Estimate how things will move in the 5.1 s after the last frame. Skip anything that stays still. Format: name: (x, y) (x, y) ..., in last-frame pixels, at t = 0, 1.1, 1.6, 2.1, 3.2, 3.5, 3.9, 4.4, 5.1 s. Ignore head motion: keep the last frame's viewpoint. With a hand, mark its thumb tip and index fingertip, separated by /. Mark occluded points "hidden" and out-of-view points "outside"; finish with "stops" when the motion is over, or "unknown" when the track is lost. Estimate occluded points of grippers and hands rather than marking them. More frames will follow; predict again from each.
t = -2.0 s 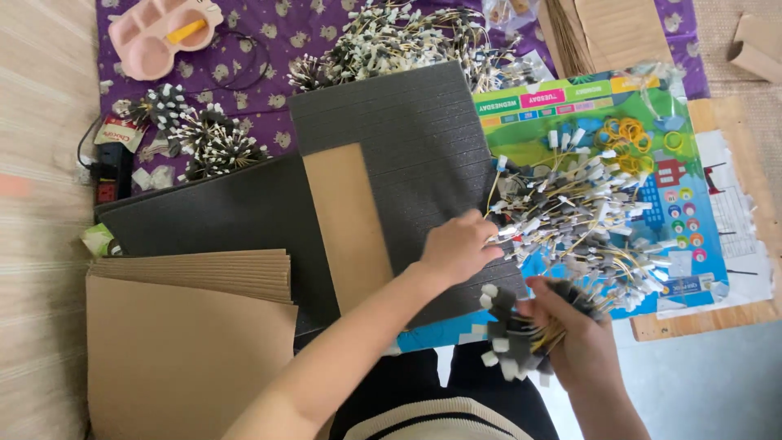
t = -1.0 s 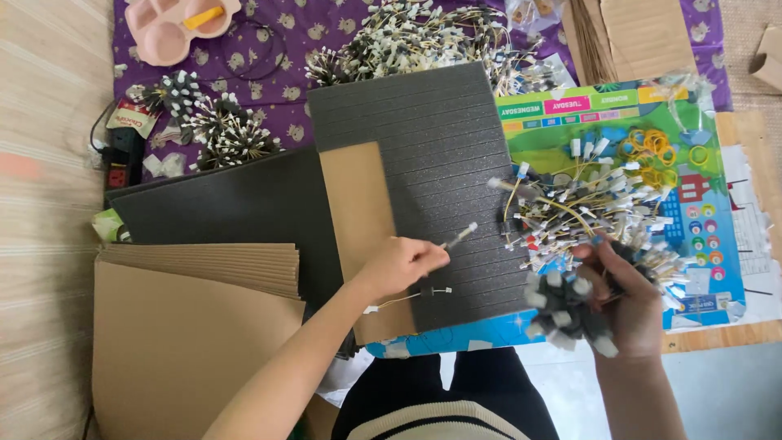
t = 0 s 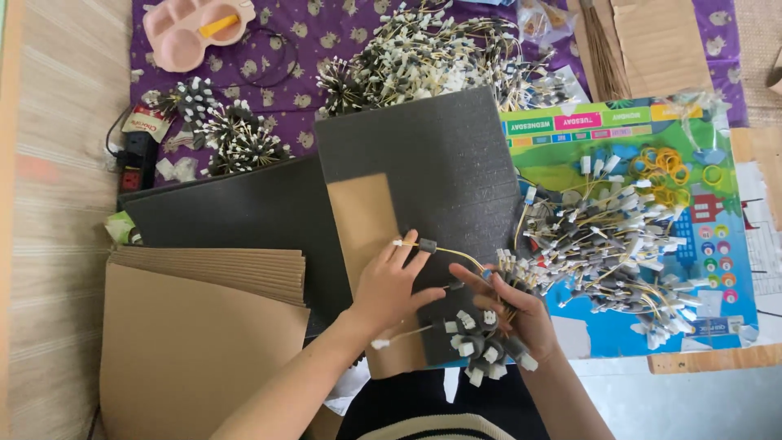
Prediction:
bundle of foam-wrapped wires: (501, 315) (500, 290) (499, 296) (511, 321) (503, 333) (504, 333) (493, 342) (504, 337) (516, 344)
yellow wire with white connectors: (450, 252) (451, 230) (456, 223) (440, 254) (433, 244) (435, 241) (423, 257) (398, 283) (460, 291)
dark gray foam strip: hidden (354, 162) (294, 191) (437, 274) (461, 278) (460, 278) (455, 290) (449, 303) (452, 295)
left hand: (444, 293)/(424, 257) (380, 166)/(375, 155) (276, 172)/(263, 154) (446, 286)/(443, 271) (464, 287)/(460, 301) (461, 287)/(455, 303) (458, 281)/(442, 307) (429, 294)/(444, 278) (471, 316)/(468, 299)
right hand: (496, 274)/(488, 276) (491, 252)/(478, 251) (497, 253)/(475, 253) (502, 278)/(491, 267) (478, 298)/(484, 290) (473, 296)/(481, 291) (453, 312)/(461, 299) (485, 308)/(480, 292) (481, 316)/(488, 316)

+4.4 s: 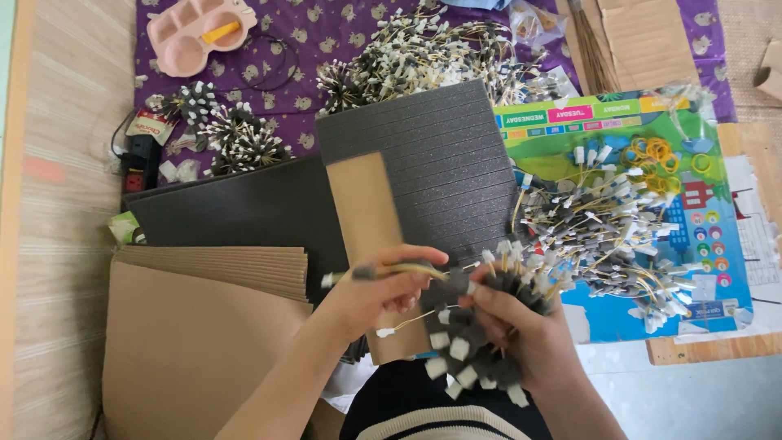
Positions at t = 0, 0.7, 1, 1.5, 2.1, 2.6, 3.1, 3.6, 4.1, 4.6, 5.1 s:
bundle of foam-wrapped wires: (501, 318) (513, 324) (521, 312) (516, 317) (514, 327) (509, 308) (560, 313) (489, 316) (480, 311) (481, 298) (480, 301)
yellow wire with white connectors: (397, 268) (457, 271) (435, 241) (429, 228) (402, 280) (450, 317) hidden hidden hidden hidden hidden
yellow wire with white connectors: hidden hidden hidden hidden hidden hidden (439, 276) (405, 246) (427, 277) (425, 266) (431, 255)
dark gray foam strip: (447, 286) (450, 276) (467, 271) (470, 266) (460, 288) (470, 317) hidden hidden hidden hidden hidden
dark gray foam strip: hidden hidden hidden hidden hidden hidden hidden hidden hidden (354, 149) (247, 123)
left hand: (427, 277)/(442, 262) (468, 289)/(465, 273) (466, 313)/(466, 308) (458, 295)/(468, 269) (469, 310)/(473, 273) (465, 342)/(436, 358) (431, 287)/(418, 284) (411, 264)/(404, 267) (425, 275)/(421, 278) (377, 158)/(372, 148) (213, 113)/(186, 86)
right hand: (482, 289)/(477, 276) (478, 298)/(486, 298) (495, 275)/(495, 267) (496, 284)/(503, 274) (490, 293)/(485, 282) (471, 290)/(469, 274) (536, 277)/(533, 269) (462, 285)/(451, 279) (447, 274)/(451, 280) (450, 274)/(453, 272) (458, 270)/(447, 271)

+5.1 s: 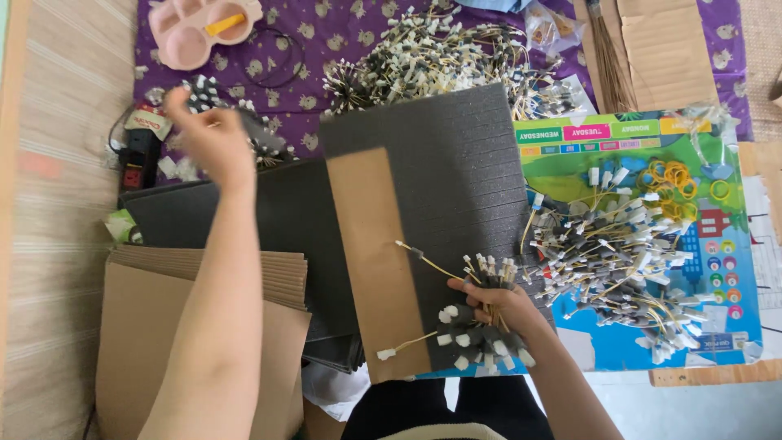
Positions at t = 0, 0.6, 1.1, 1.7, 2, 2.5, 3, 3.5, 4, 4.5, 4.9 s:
bundle of foam-wrapped wires: (486, 318) (517, 337) (513, 341) (511, 349) (509, 351) (500, 353) (506, 367) (514, 374) (522, 358) (519, 359) (523, 366)
yellow wire with white connectors: (437, 268) (460, 253) (456, 265) (446, 262) (439, 263) (435, 264) (400, 303) (393, 344) (457, 332) (435, 267) (428, 277)
dark gray foam strip: (252, 126) (442, 280) (463, 283) (466, 288) (464, 289) (457, 288) (433, 305) (448, 316) (469, 317) (470, 302) (467, 299)
left hand: (217, 114)/(189, 86) (456, 295)/(453, 258) (465, 294)/(446, 297) (469, 289)/(450, 302) (472, 290)/(450, 303) (464, 299)/(458, 312) (419, 285)/(447, 271) (451, 302)/(458, 295) (465, 354)/(474, 341) (459, 340)/(462, 339) (461, 339)/(476, 308)
right hand: (466, 285)/(453, 284) (498, 298)/(488, 287) (486, 293)/(477, 280) (482, 298)/(481, 294) (481, 300)/(480, 300) (470, 305)/(474, 304) (473, 340)/(469, 324) (468, 352)/(475, 343) (489, 315)/(500, 324) (492, 308)/(492, 303) (490, 323)/(495, 313)

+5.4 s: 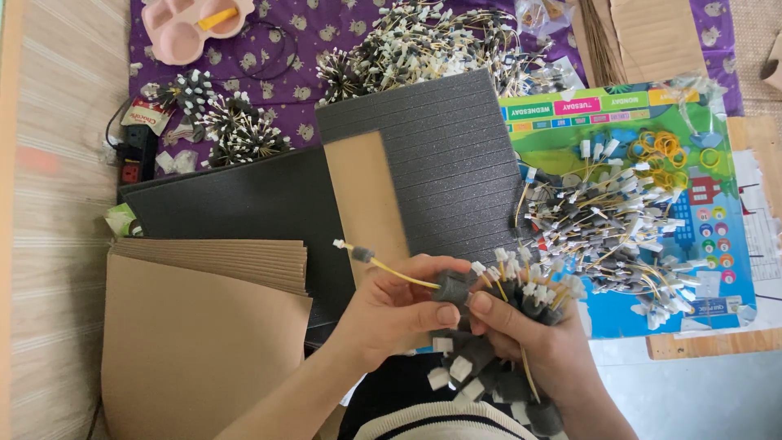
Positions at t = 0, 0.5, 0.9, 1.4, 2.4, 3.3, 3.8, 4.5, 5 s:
bundle of foam-wrapped wires: (511, 332) (509, 320) (511, 319) (503, 327) (485, 308) (483, 309) (490, 330) (493, 315) (491, 315)
yellow wire with white connectors: (401, 276) (463, 291) hidden hidden hidden hidden hidden hidden hidden
yellow wire with white connectors: hidden hidden (416, 314) (422, 287) (430, 258) (435, 256) (421, 279) (425, 247) (425, 239)
dark gray foam strip: (452, 288) (468, 342) hidden hidden hidden hidden hidden hidden hidden
dark gray foam strip: hidden hidden hidden hidden (349, 135) (236, 131) (431, 248) (461, 274) (461, 268)
left hand: (457, 317)/(465, 268) (480, 352)/(445, 347) (441, 295)/(413, 311) (426, 291)/(419, 296) (326, 80)/(340, 76) (204, 132)/(182, 114) (450, 255)/(445, 220) (462, 278)/(455, 296) (470, 271)/(465, 294)
right hand: (479, 296)/(476, 298) (495, 276)/(491, 272) (484, 291)/(506, 292) (472, 303)/(466, 293) (465, 276)/(461, 252) (469, 275)/(459, 253) (477, 306)/(462, 312) (488, 261)/(469, 264) (481, 259)/(466, 287)

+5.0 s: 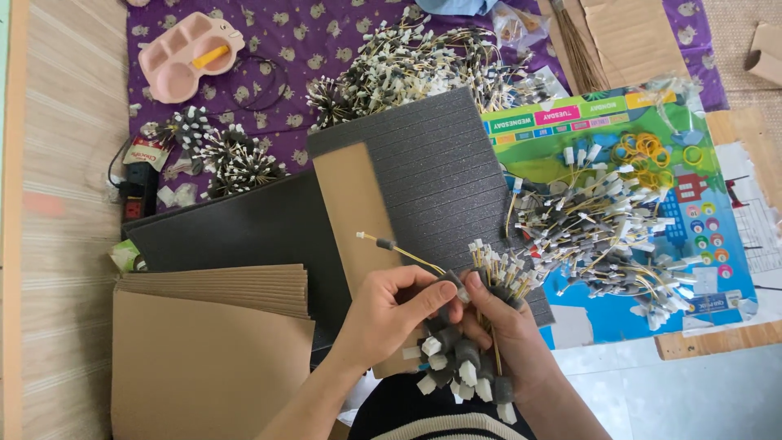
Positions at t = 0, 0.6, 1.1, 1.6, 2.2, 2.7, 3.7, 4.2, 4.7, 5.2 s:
bundle of foam-wrapped wires: (483, 328) (484, 322) (480, 328) (491, 322) (509, 340) (514, 333) (533, 359) (527, 361) (530, 360) (530, 343)
yellow wire with white connectors: (413, 257) (411, 257) (427, 254) (398, 256) (391, 331) (436, 262) (439, 363) (427, 357) (430, 357) (434, 309)
dark gray foam strip: (448, 284) (448, 278) (442, 274) (449, 280) (447, 312) (451, 294) (477, 359) (461, 314) (464, 315) (480, 311)
left hand: (455, 286)/(453, 309) (452, 280)/(454, 306) (445, 278)/(445, 296) (442, 284)/(452, 279) (426, 293)/(434, 281) (414, 278)/(416, 270) (409, 252)/(421, 199) (442, 262)/(445, 274) (458, 272)/(454, 271) (488, 324)/(473, 313)
right hand: (469, 273)/(457, 301) (467, 266)/(456, 313) (452, 290)/(444, 312) (472, 281)/(466, 280) (483, 313)/(474, 306) (502, 282)/(493, 281) (501, 341)/(493, 335) (483, 333)/(487, 336) (488, 331)/(497, 343) (504, 293)/(504, 314)

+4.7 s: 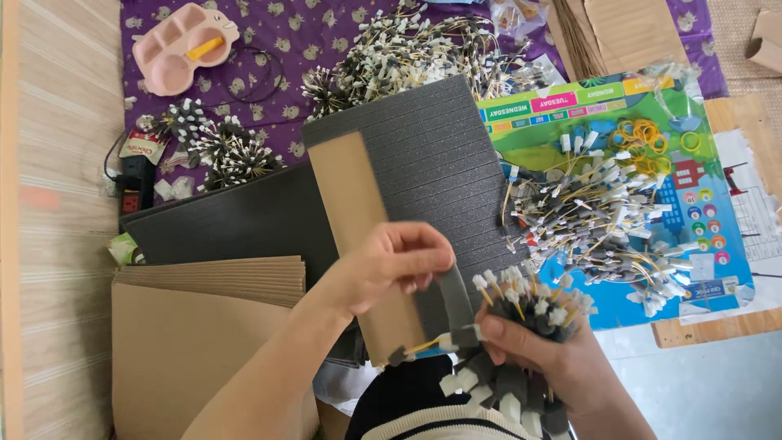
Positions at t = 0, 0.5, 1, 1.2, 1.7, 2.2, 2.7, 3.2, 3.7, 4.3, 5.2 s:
bundle of foam-wrapped wires: (523, 350) (523, 333) (520, 331) (523, 331) (524, 343) (526, 343) (530, 342) (517, 321) (560, 329) (509, 285) (469, 296)
yellow wire with white connectors: (423, 347) (427, 300) (431, 254) (434, 241) (413, 262) (401, 277) (392, 325) (469, 320) hidden hidden hidden
yellow wire with white connectors: (505, 202) (505, 202) (505, 202) (505, 202) (505, 202) (505, 202) (505, 202) (505, 202) (503, 202) (437, 275) (414, 286)
dark gray foam strip: (457, 306) (471, 300) (477, 279) (481, 275) (465, 295) (462, 300) (473, 315) hidden hidden hidden hidden
dark gray foam strip: hidden hidden hidden hidden hidden hidden hidden hidden hidden (337, 123) (269, 112)
left hand: (450, 262)/(446, 261) (479, 313)/(463, 302) (465, 306)/(467, 297) (480, 303)/(463, 280) (455, 317)/(453, 239) (460, 326)/(457, 244) (481, 339)/(487, 290) (479, 363)/(475, 367) (508, 193)/(493, 198) (468, 272)/(460, 281) (242, 104)/(222, 73)
right hand: (481, 321)/(491, 333) (497, 283)/(497, 304) (501, 278)/(498, 301) (503, 284)/(504, 300) (490, 311)/(494, 296) (493, 309)/(493, 294) (502, 302)/(516, 330) (497, 290)/(466, 279) (550, 297)/(548, 258) (483, 260)/(477, 254) (450, 266)/(439, 262)

